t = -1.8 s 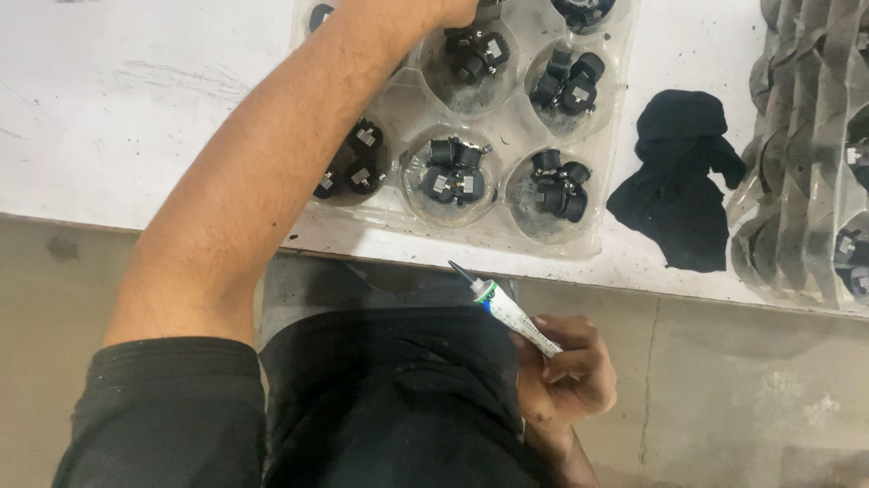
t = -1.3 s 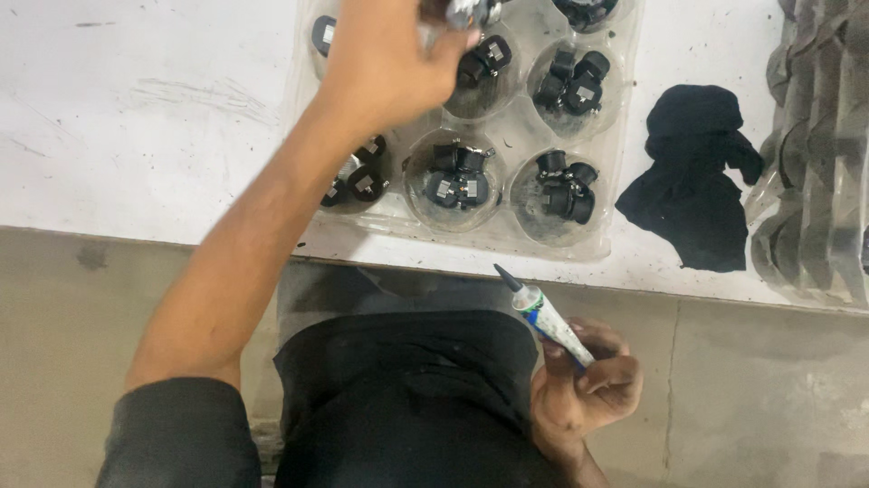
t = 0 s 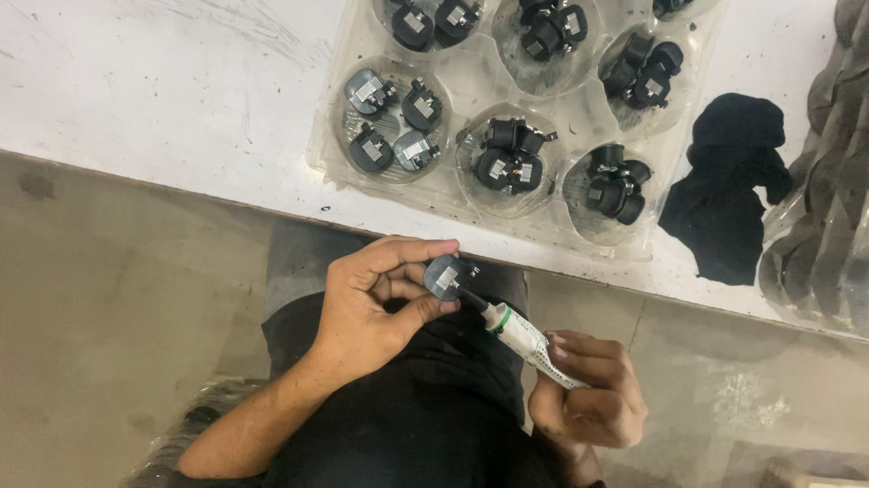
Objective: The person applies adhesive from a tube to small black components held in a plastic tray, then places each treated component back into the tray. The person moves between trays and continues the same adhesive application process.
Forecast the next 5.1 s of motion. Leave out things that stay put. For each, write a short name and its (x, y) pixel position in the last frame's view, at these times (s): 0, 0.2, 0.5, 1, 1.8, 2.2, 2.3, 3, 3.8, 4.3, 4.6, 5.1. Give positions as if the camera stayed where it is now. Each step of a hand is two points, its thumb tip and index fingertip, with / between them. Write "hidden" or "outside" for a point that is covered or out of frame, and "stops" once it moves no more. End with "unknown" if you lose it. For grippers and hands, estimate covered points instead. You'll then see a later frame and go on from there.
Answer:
white adhesive tube with black nozzle: (523, 339) (525, 339) (525, 338) (525, 336) (538, 334) (537, 334) (537, 335) (603, 345) (585, 341) (585, 336) (576, 339) (559, 337)
small round black component: (445, 277) (448, 275) (448, 272) (457, 275) (468, 296) (465, 296) (462, 295) (550, 53) (566, 73) stops
small round black component: hidden hidden hidden hidden hidden hidden hidden hidden hidden (523, 16) (467, 237) (465, 266)
left hand: (446, 301)/(452, 247) (449, 299)/(454, 244) (449, 297)/(452, 242) (461, 302)/(462, 250) (457, 316)/(473, 271) (447, 311)/(467, 274) (444, 310)/(466, 275) (527, 66)/(559, 23) (543, 43)/(521, 13) (533, 47)/(533, 16) (487, 254)/(498, 215) (474, 283)/(481, 231)
right hand: (541, 356)/(572, 389) (548, 345)/(574, 391) (550, 342)/(577, 387) (544, 339)/(576, 387) (561, 335)/(584, 384) (555, 339)/(586, 388) (555, 340)/(586, 389) (612, 391)/(637, 402) (593, 356)/(618, 397) (597, 358)/(615, 393) (575, 355)/(611, 389) (561, 342)/(604, 382)

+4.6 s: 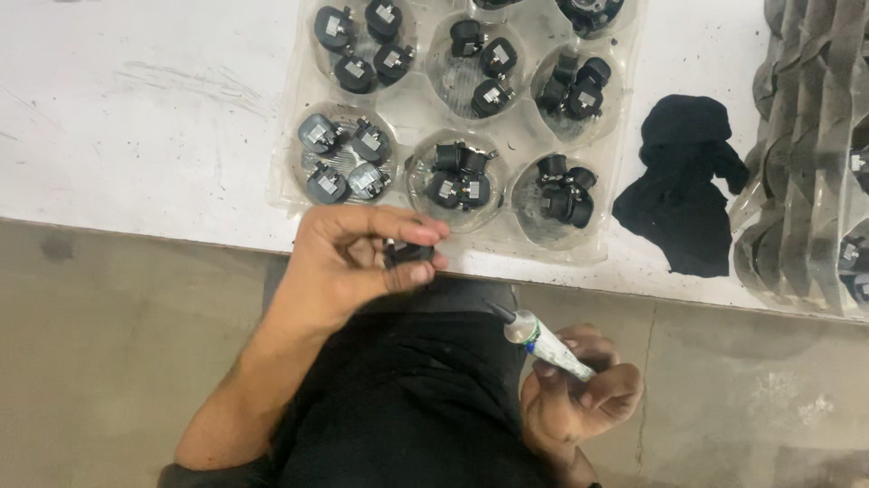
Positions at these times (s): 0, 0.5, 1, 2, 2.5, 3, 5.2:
white adhesive tube with black nozzle: (546, 344) (527, 343) (515, 344) (516, 342) (541, 349) (526, 344) (536, 321)
small round black component: (409, 253) (417, 283) (421, 283) (431, 280) (445, 295) (450, 303) (463, 93)
small round black component: (466, 38) (466, 38) (466, 38) (466, 38) (466, 38) (466, 38) (461, 14)
left hand: (432, 268)/(434, 230) (432, 298)/(428, 247) (423, 303)/(425, 252) (435, 306)/(436, 250) (447, 320)/(454, 268) (442, 324)/(455, 278) (444, 31)/(447, 14)
right hand: (545, 360)/(585, 392) (529, 348)/(573, 384) (519, 350)/(563, 385) (518, 367)/(564, 386) (539, 397)/(586, 395) (538, 346)/(571, 389) (544, 339)/(579, 375)

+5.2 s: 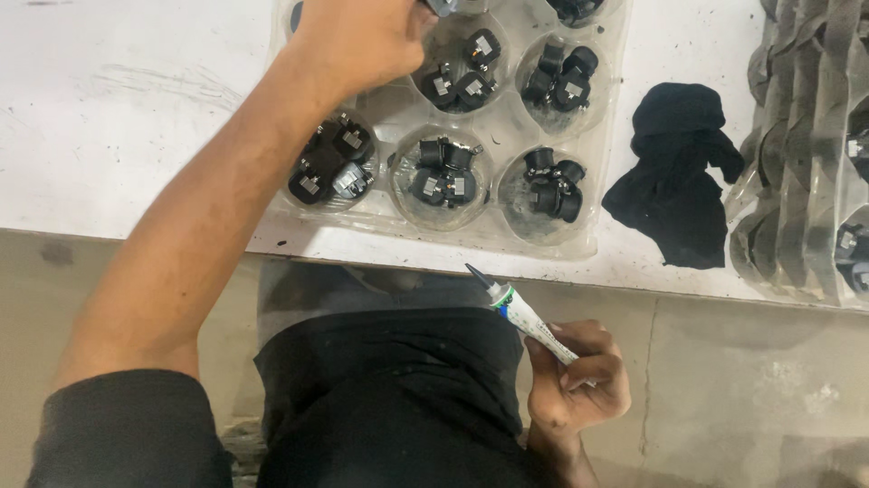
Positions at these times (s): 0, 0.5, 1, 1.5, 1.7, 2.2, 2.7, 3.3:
white adhesive tube with black nozzle: (524, 317) (523, 332) (501, 354) (498, 352) (497, 351) (501, 354) (515, 350) (513, 347)
small round black component: (440, 5) (381, 257) (403, 300) (409, 299) (410, 298) (414, 295) (430, 311) (433, 309)
left hand: (424, 24)/(426, 6) (410, 278)/(383, 225) (421, 316)/(408, 271) (418, 319)/(416, 272) (420, 317)/(418, 270) (426, 318)/(420, 267) (433, 330)/(440, 284) (427, 330)/(440, 289)
right hand: (533, 335)/(568, 371) (533, 347)/(565, 379) (515, 360)/(552, 395) (514, 361)/(553, 402) (513, 355)/(555, 396) (523, 355)/(557, 401) (535, 349)/(569, 391) (531, 351)/(562, 393)

